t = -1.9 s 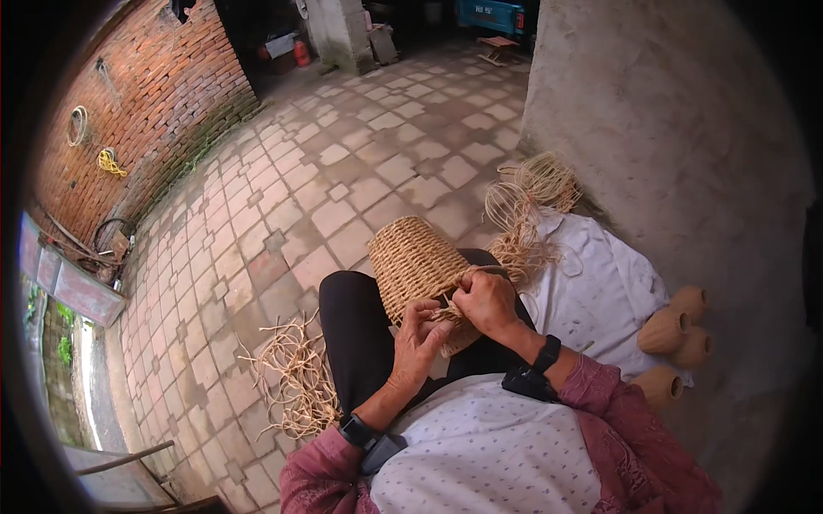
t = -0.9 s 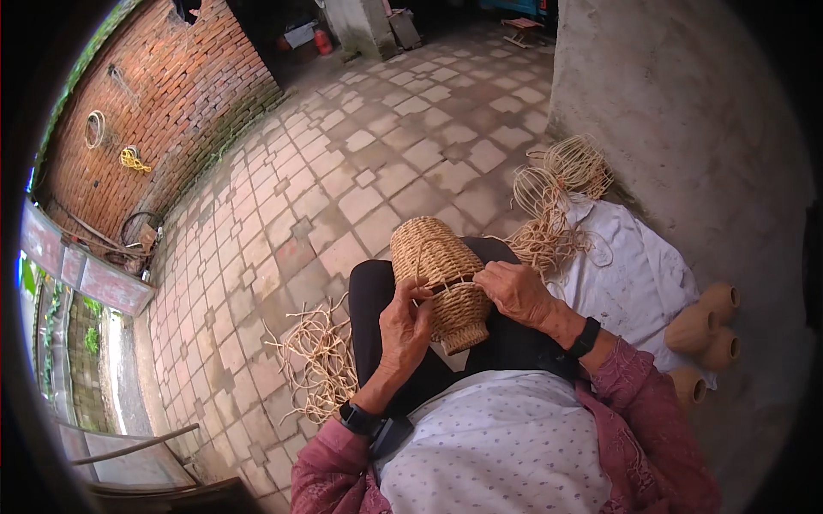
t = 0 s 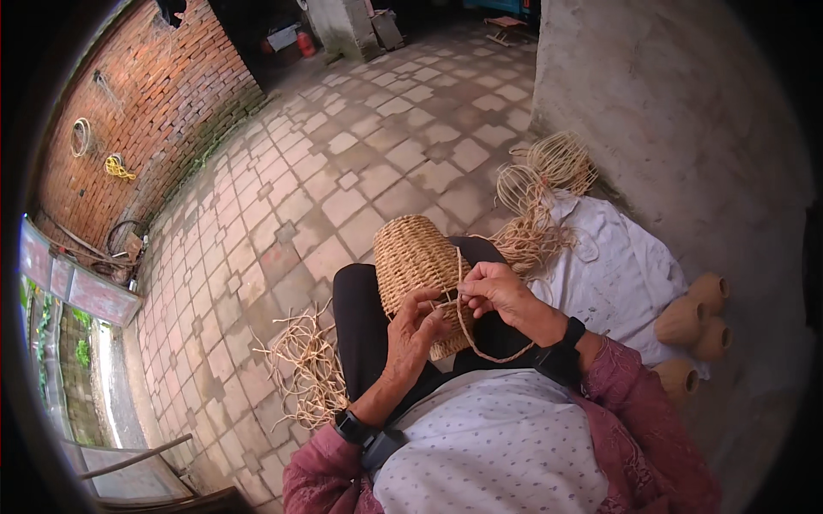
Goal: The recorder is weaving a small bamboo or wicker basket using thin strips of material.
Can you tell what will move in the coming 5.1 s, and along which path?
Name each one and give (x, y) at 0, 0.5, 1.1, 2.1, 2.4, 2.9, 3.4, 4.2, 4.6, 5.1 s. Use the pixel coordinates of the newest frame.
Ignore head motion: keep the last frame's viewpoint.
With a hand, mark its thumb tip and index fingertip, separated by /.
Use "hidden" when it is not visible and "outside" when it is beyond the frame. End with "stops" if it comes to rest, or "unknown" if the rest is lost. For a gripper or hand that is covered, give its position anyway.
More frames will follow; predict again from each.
thin wicker weaving strand: (473, 346) (479, 319) (461, 366) (444, 291) (523, 287) (516, 290) (509, 289) (461, 274) (463, 257) (464, 271)
left hand: (439, 311)/(437, 293) (458, 328)/(454, 309) (403, 318)/(405, 307) (375, 307)/(382, 307) (375, 305)/(380, 306) (397, 311)/(394, 304) (449, 310)/(455, 288) (432, 320)/(418, 299) (451, 323)/(439, 299) (458, 326)/(444, 302)
right hand: (461, 284)/(467, 285) (470, 296)/(473, 297) (487, 280)/(488, 281) (518, 270)/(523, 277) (615, 267)/(615, 271) (597, 269)/(600, 274) (594, 273)/(594, 277) (466, 280)/(470, 277) (463, 283)/(471, 283) (474, 285)/(475, 285)

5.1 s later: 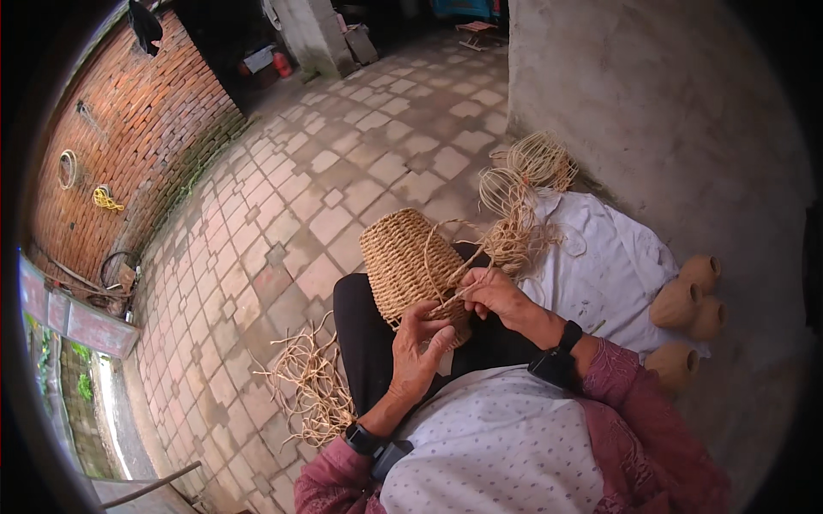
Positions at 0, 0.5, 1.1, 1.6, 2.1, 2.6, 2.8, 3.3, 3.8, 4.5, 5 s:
woven wicker basket: (411, 272) (418, 271) (417, 290) (418, 291) (421, 287) (415, 282) (415, 283) (422, 292) (419, 298) (425, 293) (418, 299)
thin wicker weaving strand: (453, 276) (455, 287) (395, 313) (501, 278) (491, 285) (489, 285) (488, 283) (450, 278) (438, 281) (431, 290) (446, 222)
left hand: (451, 330)/(436, 308) (430, 330)/(419, 310) (377, 321)/(381, 316) (375, 326)/(376, 318) (407, 310)/(407, 301) (431, 309)/(429, 294) (436, 312)/(431, 300) (405, 316)/(408, 306) (387, 322)/(388, 317) (403, 311)/(400, 294) (404, 319)/(400, 313)
right hand: (464, 289)/(465, 288) (469, 284)/(471, 283) (459, 282)/(467, 287) (568, 248)/(570, 253) (565, 262)/(565, 266) (562, 259)/(559, 264) (556, 262)/(557, 273) (469, 292)/(459, 289) (476, 264)/(463, 272) (459, 291)/(459, 280) (513, 271)/(508, 269)

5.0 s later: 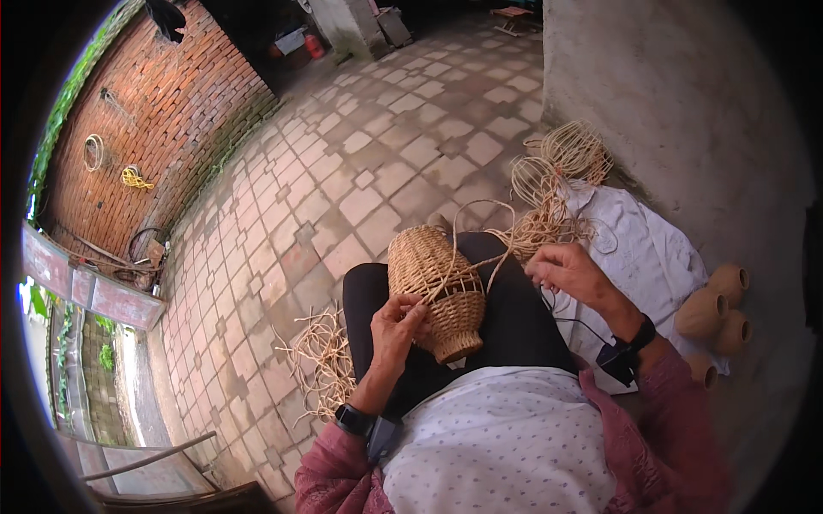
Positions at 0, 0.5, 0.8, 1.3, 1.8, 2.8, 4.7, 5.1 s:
thin wicker weaving strand: (469, 212) (457, 226) (504, 230) (486, 275) (463, 277) (464, 261) (499, 279) (508, 258)
left hand: (421, 308)/(418, 301) (419, 302)/(415, 304) (408, 306)/(405, 309) (416, 305)/(411, 299) (432, 302)/(425, 293) (431, 303)/(432, 293) (422, 316)/(422, 307) (445, 297)/(447, 287)
right hand: (534, 267)/(530, 265) (437, 292)/(436, 300) (605, 112)/(597, 131) (508, 276)/(502, 291) (474, 250)/(481, 282) (447, 292)/(445, 285) (563, 233)/(555, 245) (592, 203)/(577, 215)

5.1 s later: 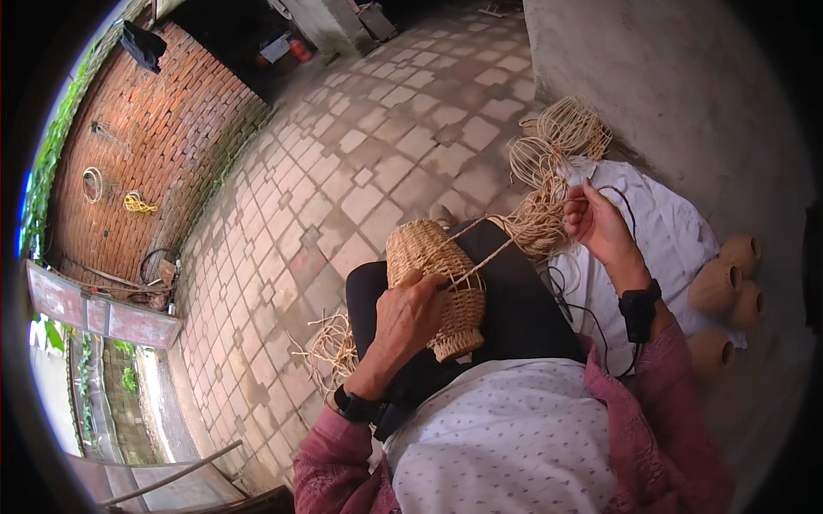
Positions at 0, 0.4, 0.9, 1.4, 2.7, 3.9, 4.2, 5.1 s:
woven wicker basket: (437, 280) (433, 282) (428, 274) (434, 285) (425, 288) (417, 251) (425, 267) (429, 271)
thin wicker weaving strand: (504, 247) (455, 286) (468, 265) (470, 281) (476, 278) (453, 266) (475, 293) (496, 245)
left hand: (441, 293)/(443, 283) (430, 289)/(429, 288) (449, 299)/(446, 292) (418, 298)/(423, 286) (440, 294)/(430, 291) (452, 285)/(440, 284) (436, 293)/(422, 288) (430, 290)/(435, 272)
right hand: (587, 182)/(572, 196) (471, 296)/(468, 289) (459, 300)/(451, 292) (486, 269)/(493, 276) (483, 271)/(490, 276) (457, 272)/(464, 274) (487, 257)/(497, 258) (564, 188)/(554, 195)

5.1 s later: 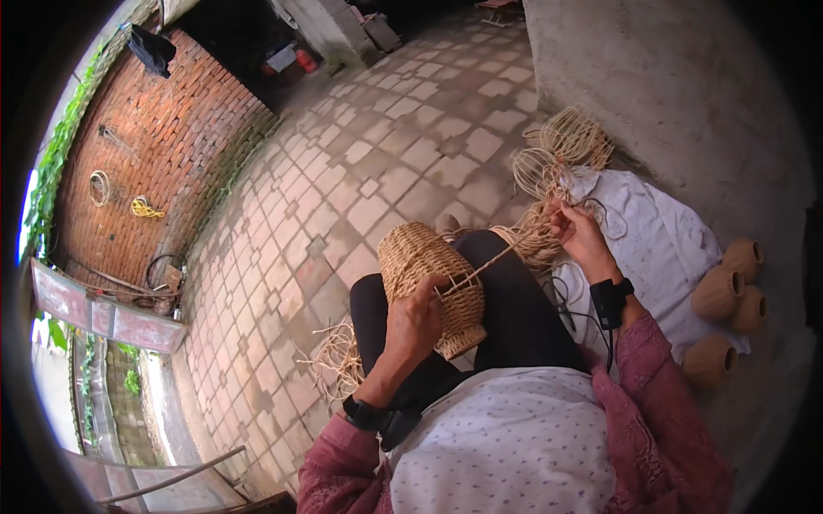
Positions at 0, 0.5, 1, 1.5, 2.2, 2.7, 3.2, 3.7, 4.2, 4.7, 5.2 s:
thin wicker weaving strand: (499, 256) (475, 264) (463, 252) (471, 261) (465, 259) (446, 266) (491, 282) (500, 231) (495, 257) (467, 255) (492, 272)
left hand: (433, 300)/(439, 283) (431, 301)/(440, 277) (429, 307)/(440, 278) (444, 303)/(444, 280) (451, 304)/(447, 285) (427, 307)/(423, 294) (420, 310)/(422, 300) (453, 301)/(456, 286) (461, 304)/(458, 291) (422, 299)/(417, 297) (416, 310)/(413, 302)
right hand: (565, 199)/(555, 206) (459, 273)/(469, 295) (472, 277)/(476, 280) (466, 277)/(476, 282) (472, 279)/(482, 281) (460, 287)/(474, 286) (537, 256)/(539, 269) (497, 271)/(504, 276) (482, 288)/(488, 298) (457, 283)/(469, 288) (538, 250)/(541, 261)

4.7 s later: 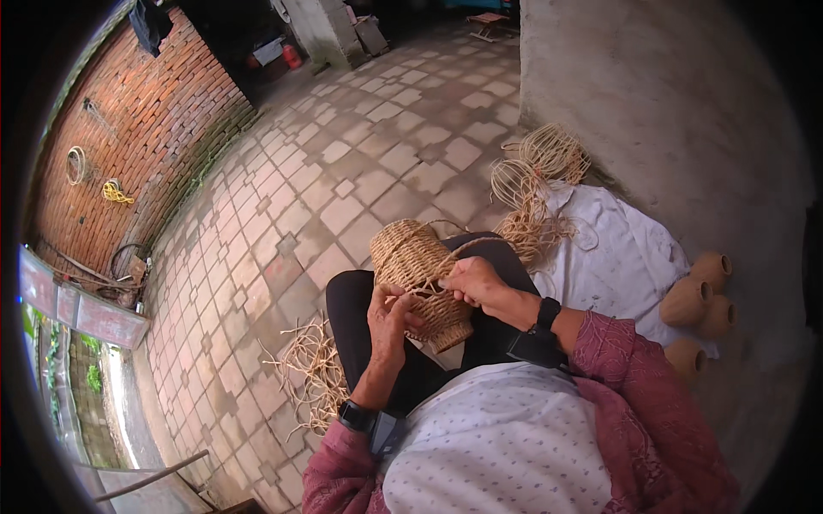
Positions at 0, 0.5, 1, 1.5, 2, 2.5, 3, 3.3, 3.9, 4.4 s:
thin wicker weaving strand: (457, 253) (476, 273) (491, 300) (497, 278) (496, 302) (476, 270) (472, 271) (477, 267) (475, 271) (484, 281)
left hand: (411, 294)/(405, 292) (405, 305)/(403, 297) (443, 295)/(446, 282) (456, 306)/(453, 299) (457, 298)/(447, 290) (407, 304)/(402, 298) (417, 296)/(411, 288) (431, 294)/(432, 279) (455, 304)/(446, 286) (473, 317)/(468, 297)
right hand: (444, 281)/(455, 287) (522, 253)/(524, 263) (492, 261)/(494, 270) (469, 293)/(470, 297) (466, 284)/(469, 295) (510, 249)/(512, 257) (509, 248)/(511, 250) (514, 238)/(516, 242) (470, 281)/(473, 284) (474, 291)/(478, 295)

